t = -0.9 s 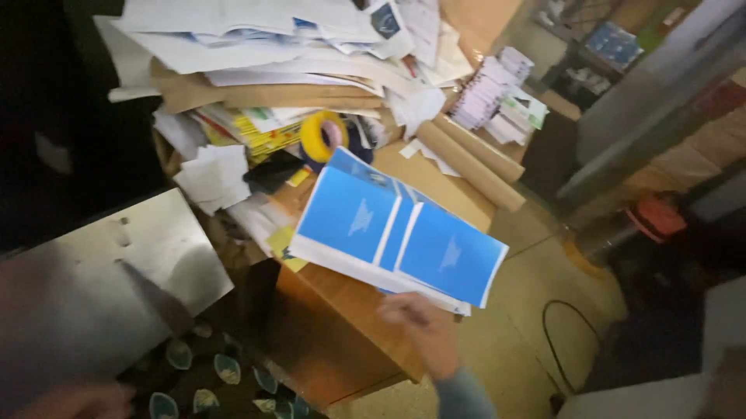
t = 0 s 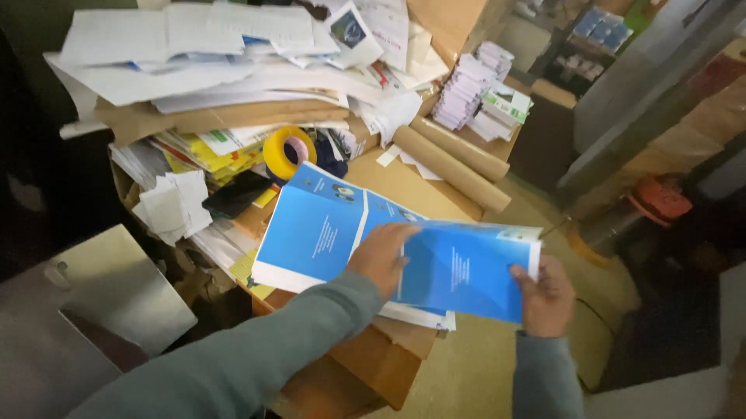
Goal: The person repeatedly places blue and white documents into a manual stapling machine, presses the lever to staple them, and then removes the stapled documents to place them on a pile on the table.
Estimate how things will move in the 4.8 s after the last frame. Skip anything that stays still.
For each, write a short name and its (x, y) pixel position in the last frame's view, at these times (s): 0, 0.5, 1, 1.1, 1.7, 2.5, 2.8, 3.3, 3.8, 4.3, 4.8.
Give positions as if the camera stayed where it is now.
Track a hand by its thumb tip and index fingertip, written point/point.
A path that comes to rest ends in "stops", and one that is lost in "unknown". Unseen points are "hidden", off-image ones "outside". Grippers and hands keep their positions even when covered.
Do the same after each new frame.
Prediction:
blue and white booklet: (469, 270) (426, 312) (379, 344) (390, 342) (393, 334) (185, 380) (16, 252) outside outside outside outside
left hand: (410, 263)/(417, 229) (376, 302)/(376, 297) (355, 344)/(352, 312) (356, 343)/(355, 315) (339, 351)/(346, 334) (120, 399)/(112, 403) outside outside outside outside outside
right hand: (511, 268)/(522, 260) (450, 361)/(450, 320) (372, 359)/(389, 339) (374, 358)/(393, 339) (394, 359)/(412, 328) (272, 326)/(282, 321) (148, 241)/(167, 215) (6, 304)/(27, 279) outside outside outside

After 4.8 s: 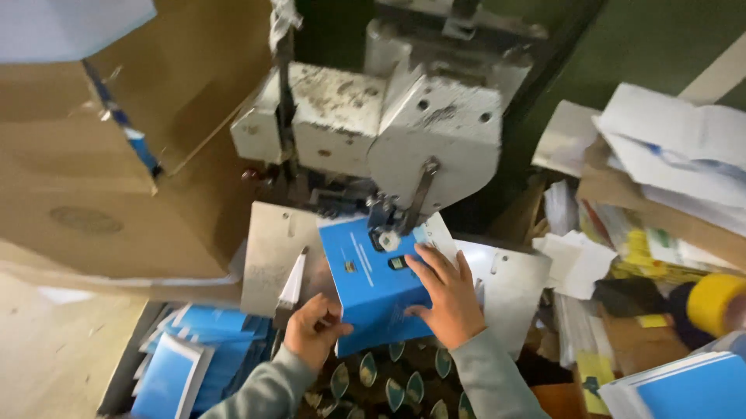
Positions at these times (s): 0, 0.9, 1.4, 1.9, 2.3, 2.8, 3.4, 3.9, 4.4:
blue and white booklet: (385, 279) (116, 363) (196, 343) hidden hidden hidden hidden hidden hidden
left hand: (351, 327)/(337, 322) (48, 378)/(39, 381) (175, 351)/(161, 342) (584, 379)/(652, 395) outside outside outside outside outside
right hand: (405, 304)/(406, 260) (339, 391)/(341, 403) outside outside outside outside outside outside outside

